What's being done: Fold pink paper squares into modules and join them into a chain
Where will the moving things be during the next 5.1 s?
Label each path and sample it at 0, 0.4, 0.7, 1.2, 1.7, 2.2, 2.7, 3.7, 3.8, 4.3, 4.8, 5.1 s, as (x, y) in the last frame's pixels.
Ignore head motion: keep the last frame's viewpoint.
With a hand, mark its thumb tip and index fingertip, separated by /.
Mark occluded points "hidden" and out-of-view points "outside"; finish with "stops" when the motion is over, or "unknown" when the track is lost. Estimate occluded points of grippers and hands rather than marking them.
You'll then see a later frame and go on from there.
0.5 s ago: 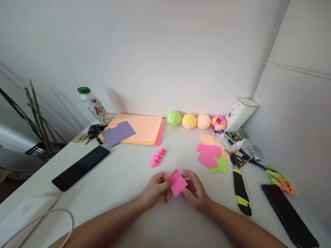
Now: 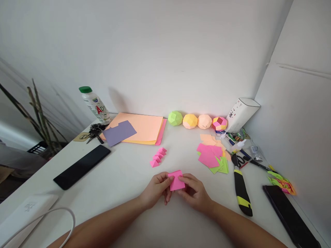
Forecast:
small pink paper square: (176, 180) (177, 183) (178, 184) (178, 183) (178, 180) (177, 180) (177, 181) (176, 189) (176, 190) (177, 190) (175, 184) (175, 187)
left hand: (174, 176)/(172, 184) (176, 179)/(173, 186) (177, 182)/(177, 190) (180, 188)/(179, 190) (179, 185)/(177, 189) (178, 183)/(177, 185) (178, 184)/(177, 186) (175, 197)/(176, 196) (174, 198)/(176, 197) (173, 201)/(176, 198) (177, 192)/(173, 192) (176, 195)/(175, 194)
right hand: (181, 191)/(177, 179) (180, 191)/(177, 188) (181, 187)/(180, 190) (180, 187)/(180, 191) (182, 184)/(184, 179) (180, 183)/(179, 188) (180, 184)/(180, 189) (182, 195)/(183, 195) (182, 195)/(183, 195) (183, 195)/(184, 196) (183, 188)/(183, 188) (179, 190)/(179, 195)

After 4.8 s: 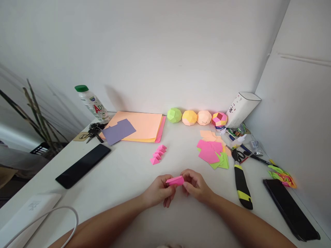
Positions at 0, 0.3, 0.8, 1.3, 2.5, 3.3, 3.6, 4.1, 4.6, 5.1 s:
small pink paper square: (175, 180) (175, 183) (185, 176) (179, 177) (179, 181) (178, 184) (178, 183) (178, 184) stops
left hand: (178, 188)/(174, 188) (177, 191)/(176, 190) (179, 186)/(174, 188) (178, 177)/(171, 175) (179, 183)/(173, 184) (176, 188)/(183, 177) (178, 187)/(184, 178) (179, 185)/(185, 182) (179, 186)/(185, 184) (178, 186)/(184, 186)
right hand: (184, 184)/(184, 184) (180, 186)/(180, 190) (186, 180)/(187, 184) (187, 183)/(186, 179) (181, 183)/(186, 187) (180, 185)/(185, 190) (181, 184)/(181, 189) (182, 182)/(185, 181) stops

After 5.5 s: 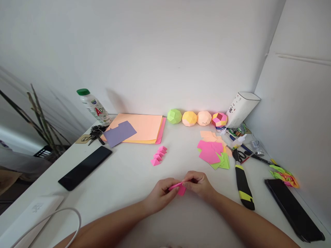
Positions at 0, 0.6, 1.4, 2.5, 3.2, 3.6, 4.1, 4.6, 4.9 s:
left hand: (179, 187)/(183, 192) (180, 185)/(182, 183) (180, 184)/(176, 187) (177, 181)/(175, 185) (176, 181)/(174, 184) (175, 180)/(172, 182) (175, 180)/(174, 183) (173, 179)/(170, 183) (177, 180)/(174, 184)
right hand: (183, 183)/(184, 185) (183, 182)/(181, 180) (182, 186)/(176, 185) stops

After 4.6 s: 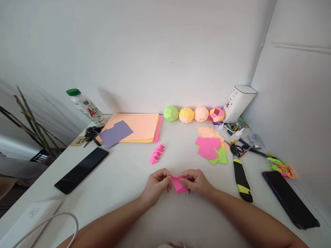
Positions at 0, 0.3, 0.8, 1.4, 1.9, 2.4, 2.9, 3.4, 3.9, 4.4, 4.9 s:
small pink paper square: (179, 185) (180, 186) (179, 188) (180, 188) (179, 184) (178, 178) (178, 178) (177, 179) stops
left hand: (172, 176)/(169, 181) (175, 178)/(173, 181) (178, 182)/(173, 185) (179, 182)/(175, 186) (175, 176)/(171, 182) (171, 172)/(169, 175) (174, 175)/(171, 176) (174, 181)/(179, 173) (175, 181)/(179, 172) (176, 181)/(180, 180) (176, 183)/(181, 178)
right hand: (180, 181)/(177, 181) (180, 181)/(177, 183) (179, 182)/(179, 185) (182, 184)/(181, 186) (183, 177)/(183, 178) (183, 174)/(179, 175) (181, 179)/(179, 172) (180, 182)/(181, 181) (180, 181)/(184, 184) (182, 178)/(185, 178) (181, 180)/(181, 180)

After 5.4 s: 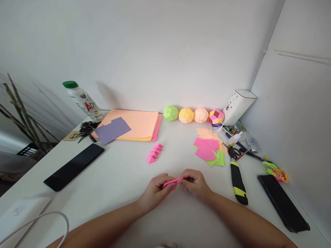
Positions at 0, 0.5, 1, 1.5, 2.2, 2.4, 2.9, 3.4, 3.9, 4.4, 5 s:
small pink paper square: (174, 183) (173, 184) (173, 184) (173, 184) (173, 183) (174, 184) (173, 187) (174, 188) (175, 188) stops
left hand: (174, 183)/(178, 186) (174, 183)/(176, 189) (174, 184)/(176, 190) (175, 183)/(174, 191) (175, 181)/(174, 184) (175, 181)/(172, 186) (174, 181)/(173, 188) (172, 178)/(167, 194) (176, 183)/(171, 187) (172, 180)/(167, 185) (175, 185)/(169, 189)

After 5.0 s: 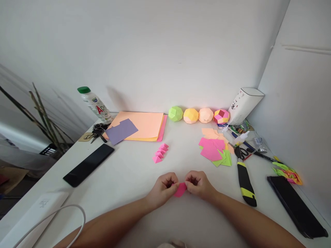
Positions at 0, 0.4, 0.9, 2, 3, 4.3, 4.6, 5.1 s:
small pink paper square: (180, 189) (178, 187) (180, 184) (182, 182) (181, 184) (178, 181) stops
left hand: (181, 184)/(175, 188) (178, 180)/(174, 184) (176, 175)/(172, 180) (180, 178)/(183, 180) (177, 176)/(172, 178) (179, 185)/(184, 176) (177, 182)/(182, 171) (177, 181)/(182, 172)
right hand: (186, 184)/(187, 186) (184, 181)/(185, 183) (187, 175)/(190, 179) (185, 177)/(183, 172) (185, 178)/(184, 175) (183, 182)/(185, 185) (183, 181)/(186, 184) (185, 180)/(184, 183)

